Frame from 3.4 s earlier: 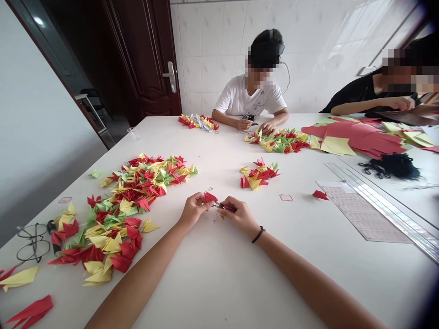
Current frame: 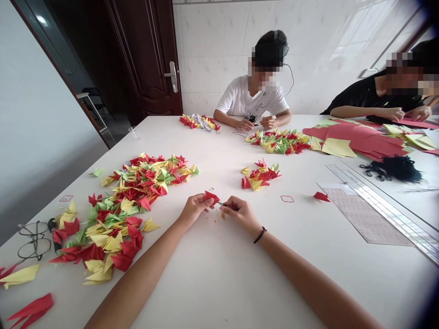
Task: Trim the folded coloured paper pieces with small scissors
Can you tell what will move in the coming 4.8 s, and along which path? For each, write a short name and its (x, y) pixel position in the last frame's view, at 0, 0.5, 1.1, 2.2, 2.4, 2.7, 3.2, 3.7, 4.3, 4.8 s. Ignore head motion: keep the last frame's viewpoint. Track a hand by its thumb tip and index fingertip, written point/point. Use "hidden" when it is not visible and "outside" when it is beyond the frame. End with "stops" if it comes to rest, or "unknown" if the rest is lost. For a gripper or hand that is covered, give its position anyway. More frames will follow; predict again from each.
small pink-handled thread scissors: (226, 207) (226, 206) (224, 208) (225, 210) (226, 208) (226, 209) (224, 209) (225, 210) (223, 208) (225, 220)
red folded paper piece: (212, 197) (211, 199) (208, 201) (207, 202) (209, 201) (208, 201) (207, 201) (207, 200) (205, 199) (202, 198)
left hand: (214, 199)/(217, 198) (214, 199)/(217, 201) (220, 209)/(218, 206) (219, 206)/(217, 208) (222, 210)/(219, 206) (224, 204)/(221, 206) (223, 204)/(219, 209) (222, 203)/(219, 207) (216, 200)/(215, 197) (213, 197)/(212, 196)
right hand: (221, 207)/(228, 211) (221, 207)/(226, 211) (219, 209)/(225, 213) (220, 210)/(223, 214) (220, 209)/(224, 213) (220, 208)/(223, 212) (220, 209)/(220, 211) (220, 209)/(221, 212) (219, 210)/(218, 208) (275, 188)/(235, 190)

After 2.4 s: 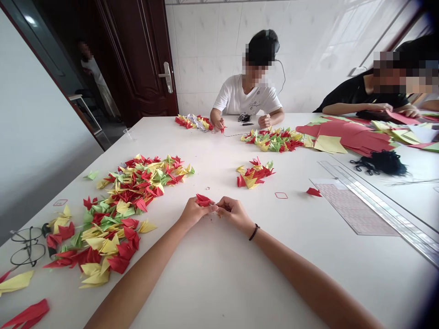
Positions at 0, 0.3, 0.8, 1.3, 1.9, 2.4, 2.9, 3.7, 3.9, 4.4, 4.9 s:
small pink-handled thread scissors: (221, 207) (221, 208) (219, 208) (220, 209) (218, 207) (220, 219) (220, 219) (220, 219) (220, 219) (224, 204) (227, 206)
red folded paper piece: (204, 201) (203, 201) (202, 201) (202, 200) (200, 199) (197, 198) (198, 199) (199, 197) (198, 198) (196, 196) (200, 198)
left hand: (217, 209)/(214, 205) (218, 203)/(216, 205) (218, 204)/(214, 208) (217, 202)/(214, 206) (211, 199)/(210, 197) (208, 197)/(207, 195) (210, 198)/(208, 198) (210, 198)/(208, 197) (209, 197)/(207, 197) (206, 196)/(205, 194) (209, 200)/(207, 190)
right hand: (215, 208)/(220, 212) (216, 207)/(218, 211) (215, 209)/(216, 211) (215, 208)/(216, 211) (214, 209)/(213, 207) (267, 186)/(229, 190) (314, 210)/(285, 246) (230, 189)/(237, 213) (211, 208)/(216, 200) (218, 200)/(224, 207) (218, 199)/(216, 209)

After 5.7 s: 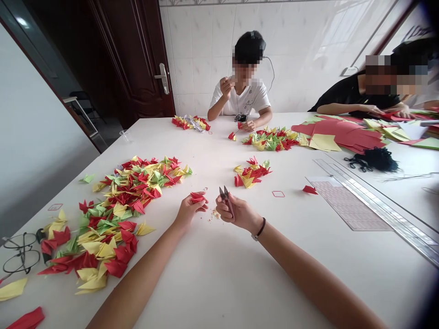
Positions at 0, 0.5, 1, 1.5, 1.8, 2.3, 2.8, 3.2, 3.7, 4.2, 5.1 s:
small pink-handled thread scissors: (228, 202) (227, 203) (228, 202) (226, 204) (228, 204) (226, 203) (223, 197) (220, 198) (218, 201) (218, 202) (223, 206)
red folded paper piece: (198, 196) (198, 196) (198, 197) (198, 196) (198, 197) (198, 197) (197, 196) (197, 196) (197, 196) (198, 197) (210, 204)
left hand: (206, 200)/(205, 194) (206, 201)/(206, 194) (206, 200)/(206, 194) (206, 200)/(206, 194) (206, 201)/(206, 195) (206, 201)/(205, 194) (206, 199)/(203, 194) (206, 199)/(204, 195) (206, 199)/(203, 195) (207, 199)/(204, 195) (213, 206)/(214, 205)
right hand: (228, 193)/(220, 202) (227, 200)/(222, 207) (227, 200)/(225, 206) (227, 199)/(219, 207) (228, 213)/(221, 210) (223, 195)/(223, 214) (222, 194)/(214, 193) (217, 199)/(217, 203) (217, 202)/(218, 207) (217, 203)/(219, 206) (216, 208)/(218, 201)

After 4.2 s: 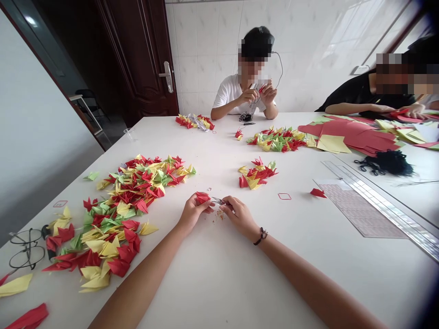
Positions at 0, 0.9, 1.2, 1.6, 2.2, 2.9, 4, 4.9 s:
small pink-handled thread scissors: (223, 203) (228, 207) (228, 207) (226, 208) (227, 208) (244, 193) (246, 192) (239, 194)
red folded paper piece: (202, 197) (215, 205) (209, 201) (209, 206) (210, 207) (235, 189) (243, 189) (252, 184)
left hand: (211, 200)/(208, 196) (217, 207)/(218, 206) (212, 203)/(212, 201) (211, 206)/(214, 203) (212, 209)/(215, 205) (206, 200)/(209, 196) (137, 211)/(136, 208) (161, 167)/(152, 163)
right hand: (221, 204)/(223, 208) (220, 209)/(223, 202) (223, 206)/(226, 210) (220, 209)/(226, 212) (220, 208)/(227, 212) (236, 192)/(238, 194) (238, 190)/(237, 191) (232, 193)/(235, 196)

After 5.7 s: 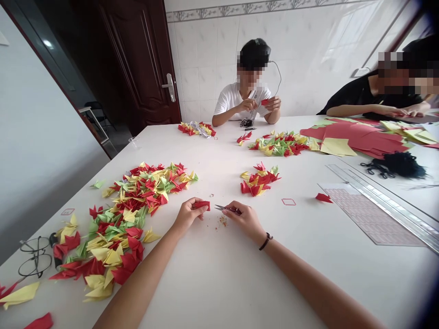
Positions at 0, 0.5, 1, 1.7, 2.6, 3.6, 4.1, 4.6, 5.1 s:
red folded paper piece: (202, 206) (205, 207) (206, 208) (205, 208) (203, 210) (202, 206) (200, 203) (208, 213) (210, 215)
left hand: (209, 206)/(205, 204) (211, 208)/(210, 206) (211, 209)/(210, 207) (210, 209)/(210, 207) (214, 216)/(209, 211) (209, 211)/(205, 200) (208, 207)/(205, 205) (209, 212)/(212, 212) (210, 217)/(214, 216)

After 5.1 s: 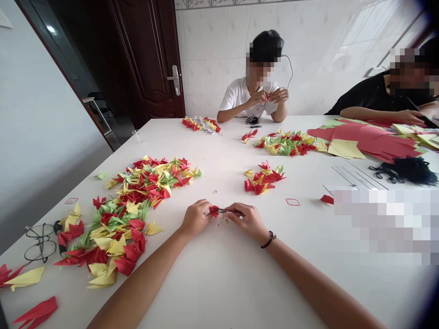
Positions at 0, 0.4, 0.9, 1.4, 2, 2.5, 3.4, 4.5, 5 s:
small pink-handled thread scissors: (230, 211) (229, 211) (228, 212) (229, 212) (229, 211) (228, 212) (235, 213) (233, 221) (228, 228)
red folded paper piece: (213, 211) (214, 210) (215, 211) (213, 210) (214, 211) (214, 212) (218, 217) (219, 219) (218, 213)
left hand: (213, 212)/(217, 212) (215, 212)/(217, 213) (215, 213)/(217, 213) (214, 212)/(215, 214) (213, 212)/(215, 213) (211, 213)/(213, 215) (215, 216)/(217, 218) (217, 218)/(218, 222) (219, 218)/(221, 213)
right hand: (225, 212)/(226, 214) (225, 213)/(226, 213) (225, 213)/(226, 213) (225, 213)/(228, 214) (225, 212)/(230, 216) (224, 212)/(228, 215) (227, 211)/(228, 214) (234, 215)/(226, 215) (226, 224)/(217, 207)

